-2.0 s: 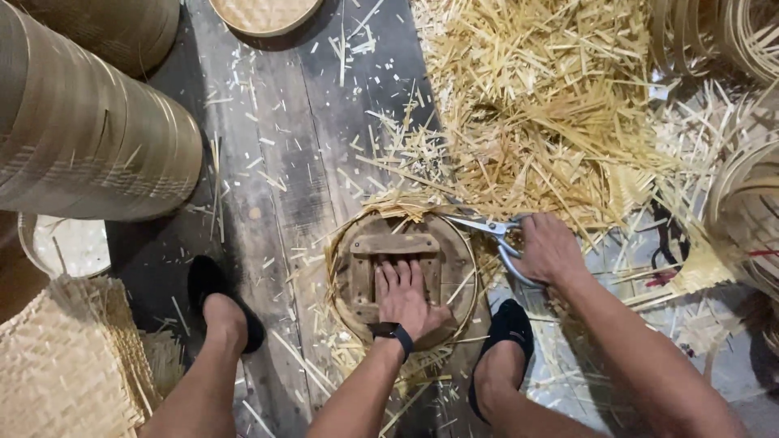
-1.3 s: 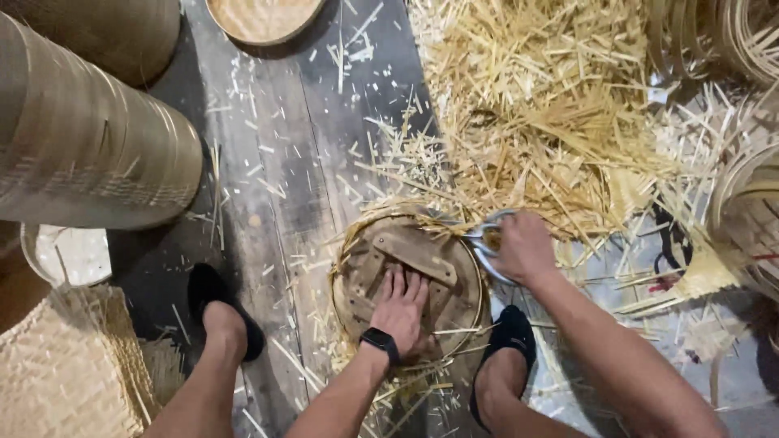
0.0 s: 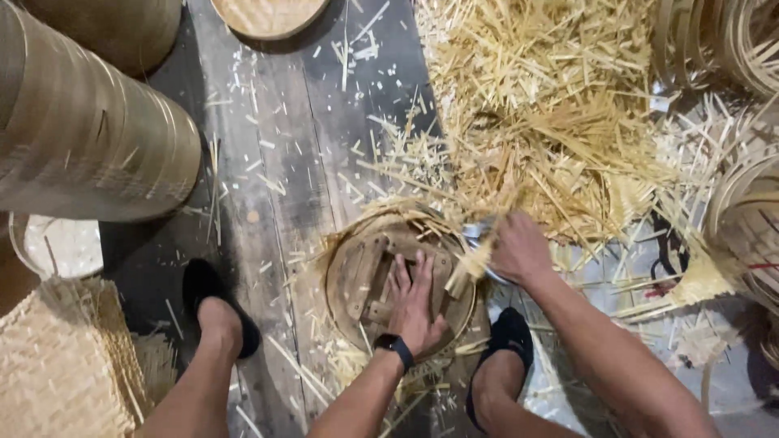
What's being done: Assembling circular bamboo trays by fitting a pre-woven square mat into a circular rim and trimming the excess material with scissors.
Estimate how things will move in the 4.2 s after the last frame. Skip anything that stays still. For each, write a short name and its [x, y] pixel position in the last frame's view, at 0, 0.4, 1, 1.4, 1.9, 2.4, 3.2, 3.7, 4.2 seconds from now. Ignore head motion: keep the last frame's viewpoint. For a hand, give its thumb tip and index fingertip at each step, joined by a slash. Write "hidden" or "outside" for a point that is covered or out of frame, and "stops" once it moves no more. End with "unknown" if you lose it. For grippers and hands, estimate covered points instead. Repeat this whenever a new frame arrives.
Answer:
metal scissors: [480, 234] [470, 236] [465, 229] [460, 231] [471, 242] [487, 247] [574, 242] [566, 236] [566, 236]
round wooden mold with handle: [399, 286] [403, 293] [392, 281] [397, 280] [396, 291] [395, 296] [411, 297] [411, 295] [401, 295]
left hand: [436, 320]/[426, 257] [424, 338]/[440, 283] [454, 302]/[408, 262] [441, 323]/[414, 270] [408, 329]/[421, 291] [391, 334]/[415, 312] [427, 233]/[424, 225] [456, 236]/[443, 230] [339, 254]/[337, 254]
right hand: [488, 250]/[503, 231] [485, 252]/[497, 235] [487, 253]/[500, 239] [478, 247]/[495, 229] [486, 255]/[502, 234] [508, 257]/[515, 242] [558, 285]/[583, 271] [477, 296]/[482, 299] [467, 316]/[471, 315]

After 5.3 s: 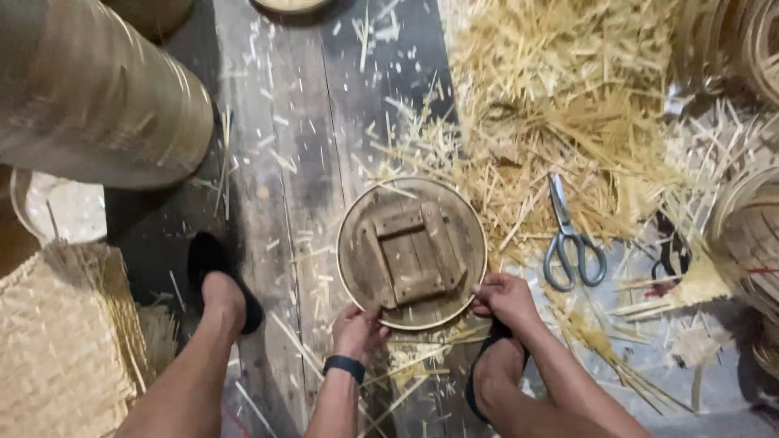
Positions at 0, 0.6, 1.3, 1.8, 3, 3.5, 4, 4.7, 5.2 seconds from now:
round wooden mold with handle: [411, 253] [481, 239] [383, 233] stops
round woven bamboo tray: [411, 253] [457, 214] [391, 230] [410, 175] outside hidden hidden outside outside
square woven bamboo mat: [63, 341] [63, 341] [63, 341] [63, 341] [63, 341] [13, 361] [19, 359] outside outside
left hand: [375, 301]/[374, 303] [425, 264]/[395, 227] [322, 191]/[314, 202] [391, 264]/[403, 244] outside [115, 324]/[98, 345] [107, 341]/[81, 361] outside [121, 248]/[110, 280]
right hand: [475, 276]/[481, 278] [522, 212]/[471, 205] [495, 279]/[473, 288] [487, 287]/[481, 295] [480, 288]/[478, 293] [473, 287]/[473, 291] stops

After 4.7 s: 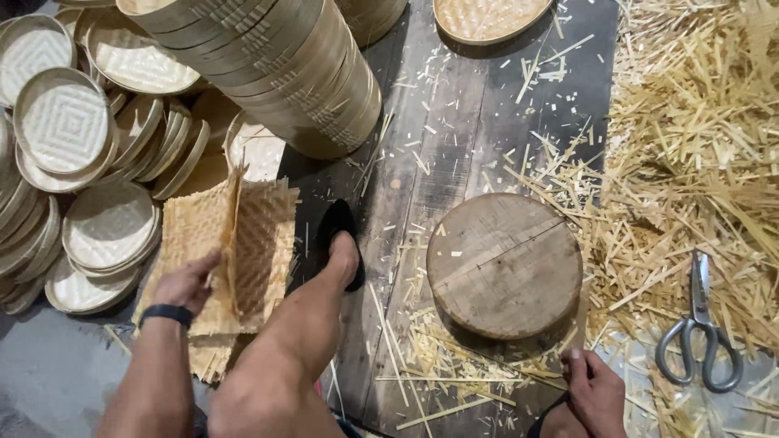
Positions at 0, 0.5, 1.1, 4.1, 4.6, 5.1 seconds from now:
square woven bamboo mat: [195, 255] [124, 227] [520, 290] [545, 258] [548, 265] [529, 264]
left hand: [218, 217]/[218, 217] [353, 212]/[326, 230] [473, 324]/[458, 314] [525, 323]/[566, 288] [533, 333]/[570, 294] [642, 286]/[677, 265]
right hand: [574, 353]/[567, 358] [578, 353]/[572, 359] [589, 314]/[594, 322] unknown

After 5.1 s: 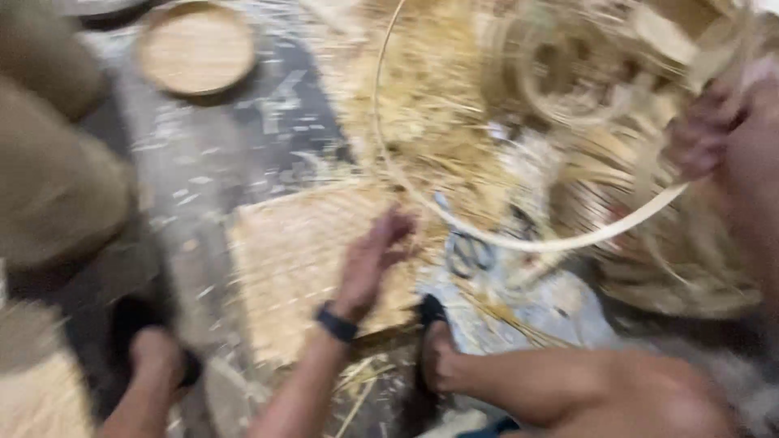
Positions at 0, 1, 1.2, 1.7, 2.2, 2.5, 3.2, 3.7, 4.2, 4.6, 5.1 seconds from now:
circular bamboo rim: [554, 103] [444, 355] [414, 346] [370, 281] [383, 313] [382, 316] [351, 239] [353, 304] [331, 272] [327, 267] [328, 284]
left hand: [377, 230]/[391, 210] [294, 285]/[348, 335] [307, 279]/[335, 304] [250, 278]/[273, 304] [277, 274]/[294, 293] [285, 282]/[291, 302] [240, 295]/[265, 330] [255, 249]/[255, 276] [214, 257]/[222, 279] [244, 288]/[238, 285] [258, 307]/[246, 300]
right hand: [708, 115]/[693, 126] [336, 327]/[369, 298] [370, 260]/[385, 234] [422, 185]/[421, 217] [406, 214]/[432, 240] [408, 204]/[413, 231] [439, 190]/[436, 214] [397, 207]/[411, 228] [404, 206]/[402, 232] [391, 234]/[393, 230] [383, 257]/[389, 248]

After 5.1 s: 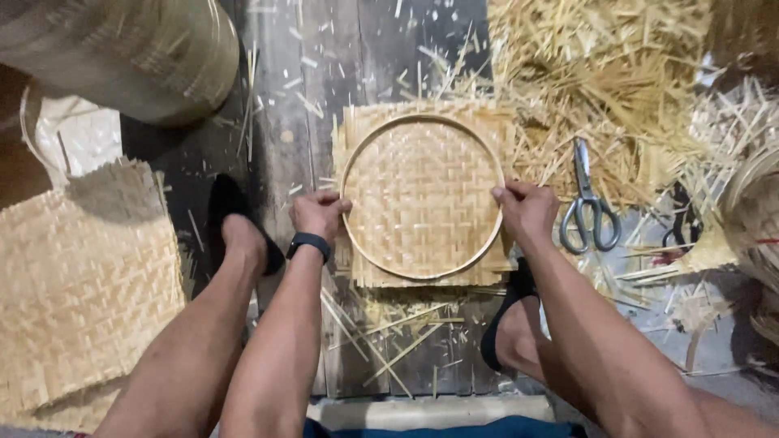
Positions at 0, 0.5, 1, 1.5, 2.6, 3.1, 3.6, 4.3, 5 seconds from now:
metal scissors: [587, 197] [587, 197] [587, 197] [587, 197] [587, 197] [587, 197] [587, 197] [587, 197] [572, 211]
round wooden mold with handle: hidden hidden hidden hidden hidden hidden hidden [446, 205] [424, 214]
square woven bamboo mat: [422, 195] [422, 195] [422, 195] [440, 164] [430, 208] [394, 193] [413, 195] [446, 205] [424, 214]
circular bamboo rim: [421, 196] [423, 181] [422, 188] [436, 189] [429, 213] [394, 198] [412, 197] [446, 205] [424, 214]
left hand: [346, 198]/[335, 187] [347, 197]/[339, 190] [346, 188]/[341, 185] [427, 108]/[425, 102] [395, 125]/[383, 136] [322, 165]/[303, 157] [340, 166]/[358, 168] [371, 172]/[353, 171] [472, 226]/[462, 174]
right hand: [496, 186]/[506, 177] [499, 184]/[505, 184] [500, 183]/[502, 183] [399, 267]/[402, 220] [480, 130]/[477, 153] [572, 140]/[586, 146] [499, 174]/[485, 189] [554, 197]/[561, 191] [543, 238]/[562, 233]

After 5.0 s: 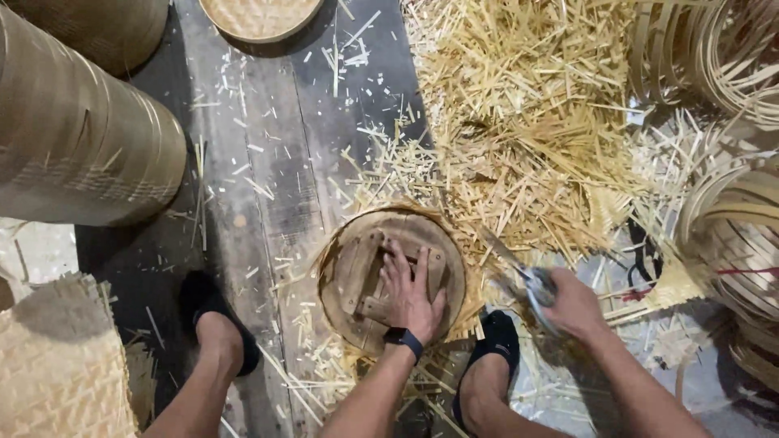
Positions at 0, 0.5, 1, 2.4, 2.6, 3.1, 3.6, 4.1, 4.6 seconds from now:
metal scissors: [531, 277] [488, 238] [471, 235] [484, 245] [462, 241] [474, 246] [484, 238] [467, 237] [457, 241]
round wooden mold with handle: [392, 282] [398, 280] [396, 285] [397, 288] [399, 298] [398, 298] [393, 286] [391, 287] [394, 294]
square woven bamboo mat: [392, 282] [398, 280] [396, 285] [397, 288] [399, 298] [398, 298] [393, 286] [391, 287] [394, 294]
circular bamboo rim: [392, 282] [398, 280] [396, 285] [397, 288] [399, 298] [398, 298] [393, 286] [391, 287] [394, 294]
left hand: [443, 289]/[421, 240] [442, 311]/[438, 256] [416, 337]/[443, 288] [431, 308]/[404, 270] [446, 287]/[388, 252] [437, 323]/[414, 259] [411, 340]/[428, 276] [442, 298]/[395, 262] [431, 324]/[405, 274]
right hand: [522, 290]/[544, 280] [484, 258]/[505, 240] [489, 259]/[498, 242] [491, 262]/[511, 247] [475, 258]/[498, 241] [492, 258]/[505, 243] [492, 252]/[507, 241] [488, 254]/[503, 236] [487, 252]/[498, 240]

